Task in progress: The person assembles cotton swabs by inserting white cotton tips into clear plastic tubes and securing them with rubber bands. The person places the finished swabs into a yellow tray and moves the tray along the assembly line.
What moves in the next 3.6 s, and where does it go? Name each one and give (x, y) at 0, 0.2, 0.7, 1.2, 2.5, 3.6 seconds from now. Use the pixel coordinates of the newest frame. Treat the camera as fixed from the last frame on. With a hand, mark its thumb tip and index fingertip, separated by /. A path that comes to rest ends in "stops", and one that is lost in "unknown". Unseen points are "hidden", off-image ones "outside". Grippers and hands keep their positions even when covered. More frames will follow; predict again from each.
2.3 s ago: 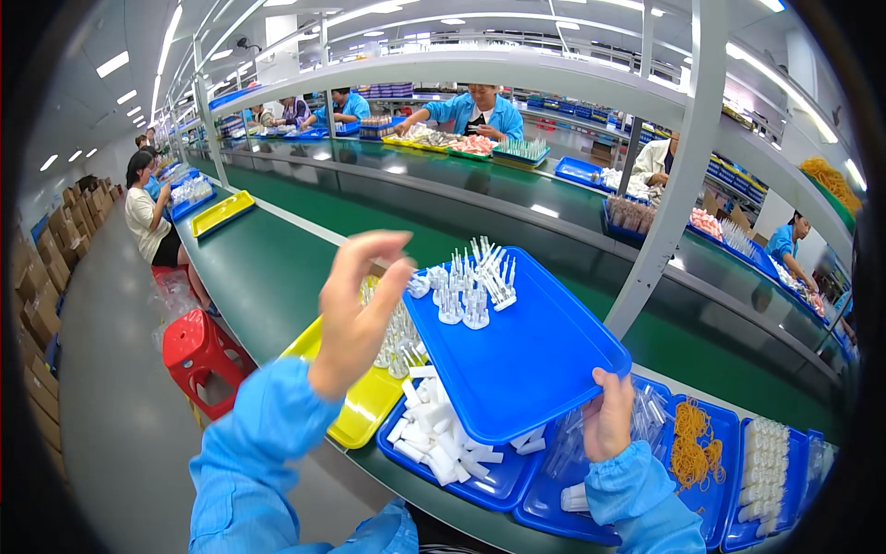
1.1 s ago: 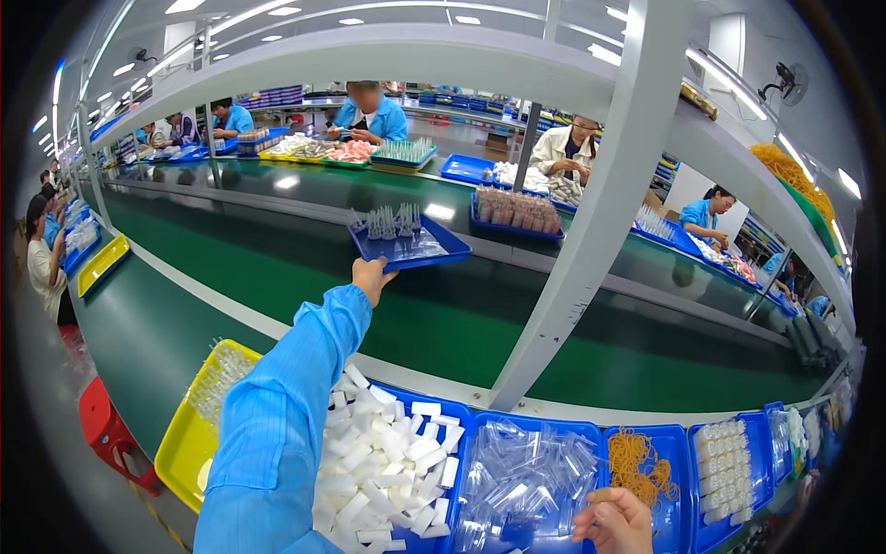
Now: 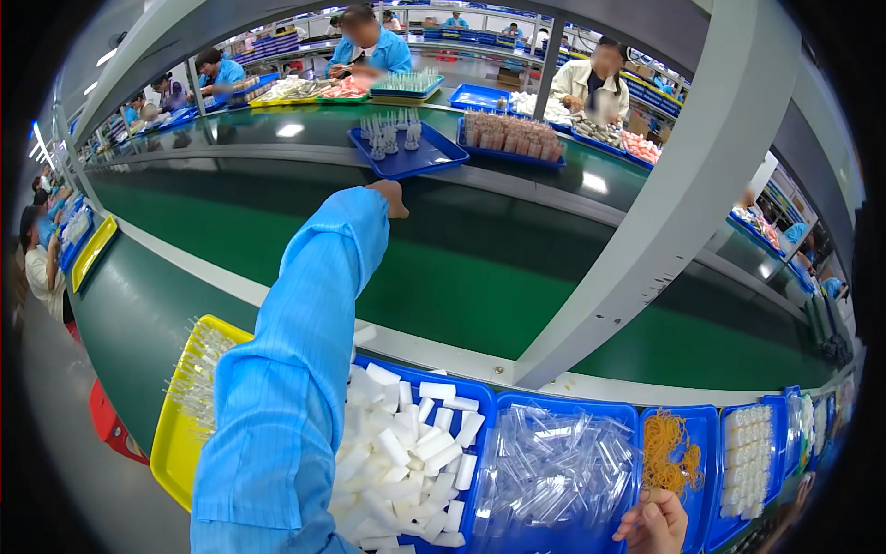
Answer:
blue tray with clear pronged holders: (407, 148) (363, 438) stops
left hand: (407, 217)/(391, 191) (382, 214)/(369, 194) (370, 301)/(373, 286) (357, 329)/(358, 307) outside outside
right hand: (649, 507)/(643, 495) (651, 513)/(645, 500) (638, 545)/(634, 530) outside/(625, 553) outside outside

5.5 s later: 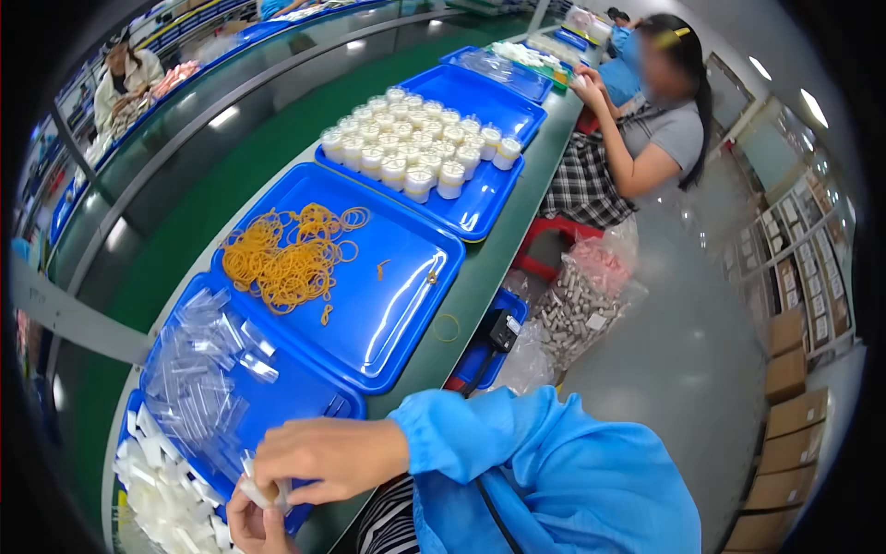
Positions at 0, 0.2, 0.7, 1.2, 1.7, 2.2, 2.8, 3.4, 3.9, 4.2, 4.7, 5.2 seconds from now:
pronged holder with white foam tips: (260, 485) (255, 486) (270, 485) (263, 495) (268, 497) (268, 499) (263, 500) (281, 484) (267, 485) (280, 486) stops
clear plastic sleeve: hidden hidden hidden (234, 397) (243, 428) (254, 460) (267, 443) (267, 453) (268, 443) (270, 446) (270, 451) (270, 458)
left hand: (271, 504)/(253, 485) (262, 508)/(239, 481) (285, 505)/(257, 484) (278, 513)/(259, 496) (285, 515)/(260, 500) (285, 515)/(264, 501) (283, 525)/(249, 498) (251, 500)/(267, 478) (279, 502)/(255, 485) (289, 500)/(257, 485) (304, 501)/(263, 493) (293, 501)/(268, 492)
right hand: (300, 506)/(287, 495) (388, 310)/(385, 278) (290, 381)/(272, 364) (281, 414)/(247, 390) (302, 393)/(271, 391) (261, 469)/(228, 427) (269, 447)/(251, 413) (281, 470)/(255, 432) (275, 455)/(254, 419) (275, 457)/(257, 422) (274, 459)/(258, 424) (275, 467)/(258, 432)

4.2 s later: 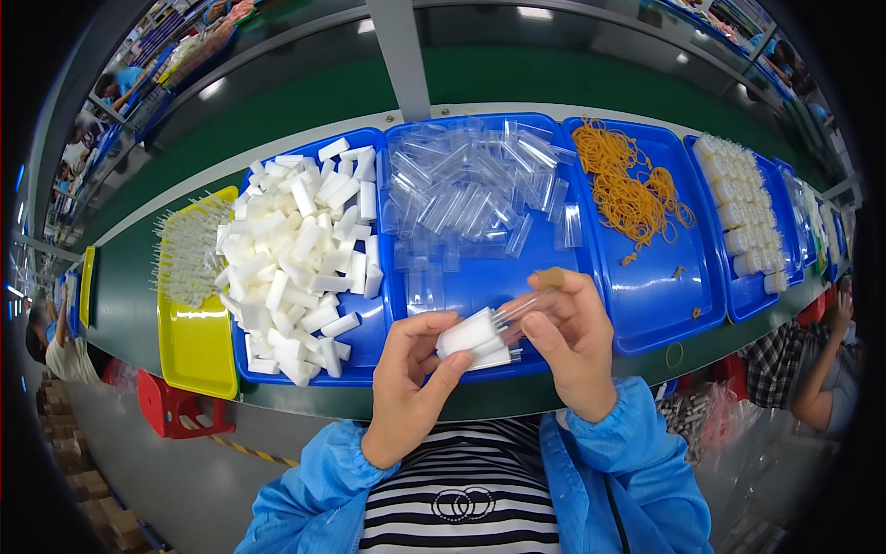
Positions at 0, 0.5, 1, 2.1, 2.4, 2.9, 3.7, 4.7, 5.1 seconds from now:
pronged holder with white foam tips: (475, 341) (470, 344) (464, 345) (456, 339) (471, 337) (478, 348) (451, 335) (473, 325) (477, 329)
clear plastic sleeve: (525, 307) (520, 311) (512, 317) (500, 330) (515, 328) hidden hidden hidden hidden
clear plastic sleeve: hidden hidden hidden hidden hidden hidden hidden (527, 308) (515, 325)
left hand: (466, 359)/(448, 318) (475, 371)/(454, 332) (464, 361)/(456, 335) (463, 361)/(458, 328) (457, 367)/(450, 329) (465, 388)/(452, 347) (444, 358)/(444, 332) (470, 348)/(470, 319) (477, 347)/(478, 324)
right hand: (525, 321)/(531, 279) (522, 322)/(531, 281) (514, 329)/(524, 287) (502, 335)/(512, 307) (513, 334)/(526, 303) (499, 382)/(508, 342) (528, 262)/(526, 250) (525, 319)/(541, 271) (513, 337)/(527, 297)

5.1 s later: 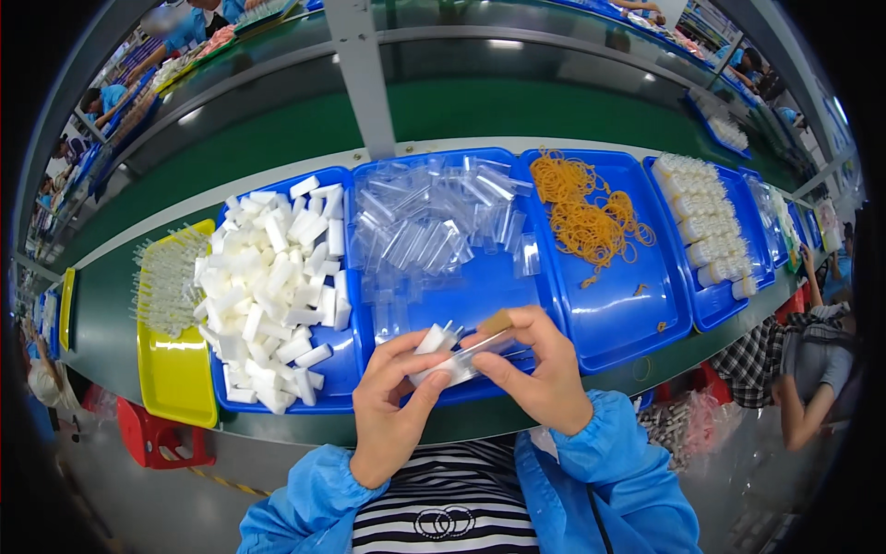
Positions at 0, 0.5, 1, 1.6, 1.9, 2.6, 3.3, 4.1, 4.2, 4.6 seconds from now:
pronged holder with white foam tips: (442, 357) (453, 355) (452, 354) (471, 370) (464, 353) (452, 360) (435, 361) stops
clear plastic sleeve: hidden hidden hidden hidden hidden hidden hidden (470, 334) (471, 336) (479, 365)
left hand: (443, 374)/(443, 353) (430, 359)/(435, 349) (442, 368)/(442, 346) (454, 402)/(436, 368) (451, 387)/(446, 350) (444, 375)/(447, 352) (440, 387)/(434, 355) stops
right hand: (477, 363)/(487, 325) (470, 367)/(478, 337) (471, 370)/(471, 343) (481, 397)/(495, 352) (478, 390)/(490, 330) (476, 394)/(484, 321) (491, 328)/(492, 301) (483, 340)/(479, 300) (483, 345)/(482, 303) (470, 380)/(490, 335)

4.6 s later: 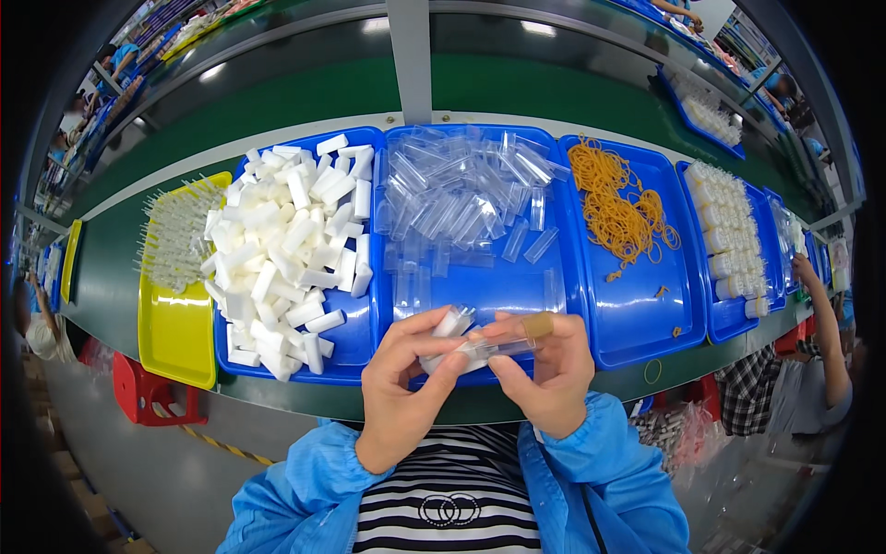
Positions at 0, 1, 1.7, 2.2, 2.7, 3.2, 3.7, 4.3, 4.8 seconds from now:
pronged holder with white foam tips: (453, 343) (483, 341) (460, 383) (437, 351) (433, 368) (432, 364) (415, 351) (453, 375) (486, 443)
orange rubber band: hidden hidden hidden hidden hidden (659, 264) (500, 375) (513, 359) (523, 345)
left hand: (461, 361)/(460, 336) (458, 357)/(450, 304) (481, 409)/(493, 364) (483, 383)/(459, 354) (478, 382)/(459, 364) (473, 378)/(460, 357) (473, 353)/(442, 342) (467, 387)/(465, 367) (515, 433)/(515, 408)
right hand: (490, 361)/(516, 316) (478, 372)/(497, 307) (459, 421)/(454, 350) (518, 370)/(531, 325) (672, 258)/(671, 249) (662, 266)/(666, 263) (506, 367)/(516, 354) (476, 423)/(461, 338) (541, 285)/(540, 220)

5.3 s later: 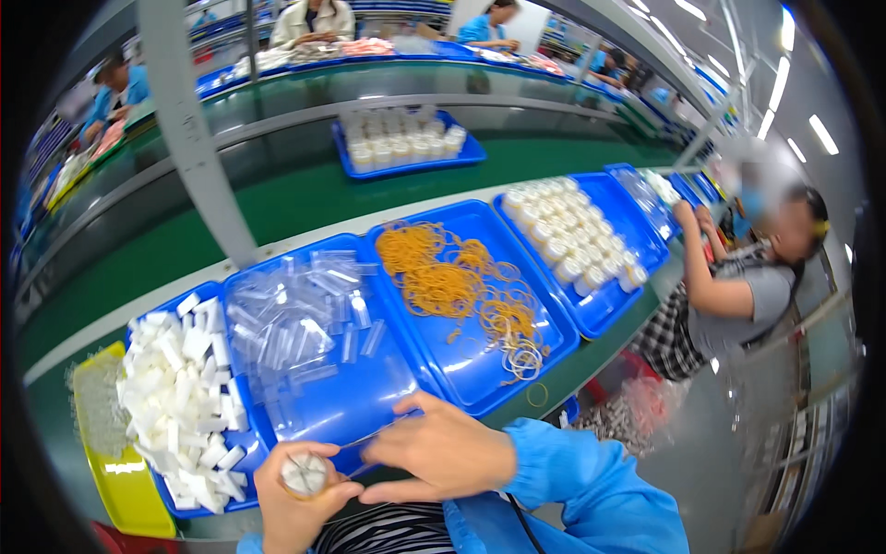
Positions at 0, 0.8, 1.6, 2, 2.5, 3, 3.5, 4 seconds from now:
pronged holder with white foam tips: (306, 475) (358, 464) (368, 474) (361, 479) (357, 456) (372, 461) (384, 460) (586, 295)
orange rubber band: (353, 443) (355, 458) (361, 463) (354, 467) (353, 444) (362, 456) hidden hidden
left hand: (344, 481)/(323, 446) (362, 462)/(310, 398) (379, 507)/(336, 445) (378, 515)/(323, 451) (357, 485)/(329, 421) (375, 473)/(364, 441) (386, 480)/(351, 424) (353, 473)/(343, 434)
right hand: (379, 511)/(374, 475) (354, 491)/(340, 450) (390, 500)/(352, 437) (384, 505)/(350, 436) (387, 474)/(356, 418) (384, 482)/(351, 439) (383, 486)/(371, 430) (586, 296)/(604, 287)

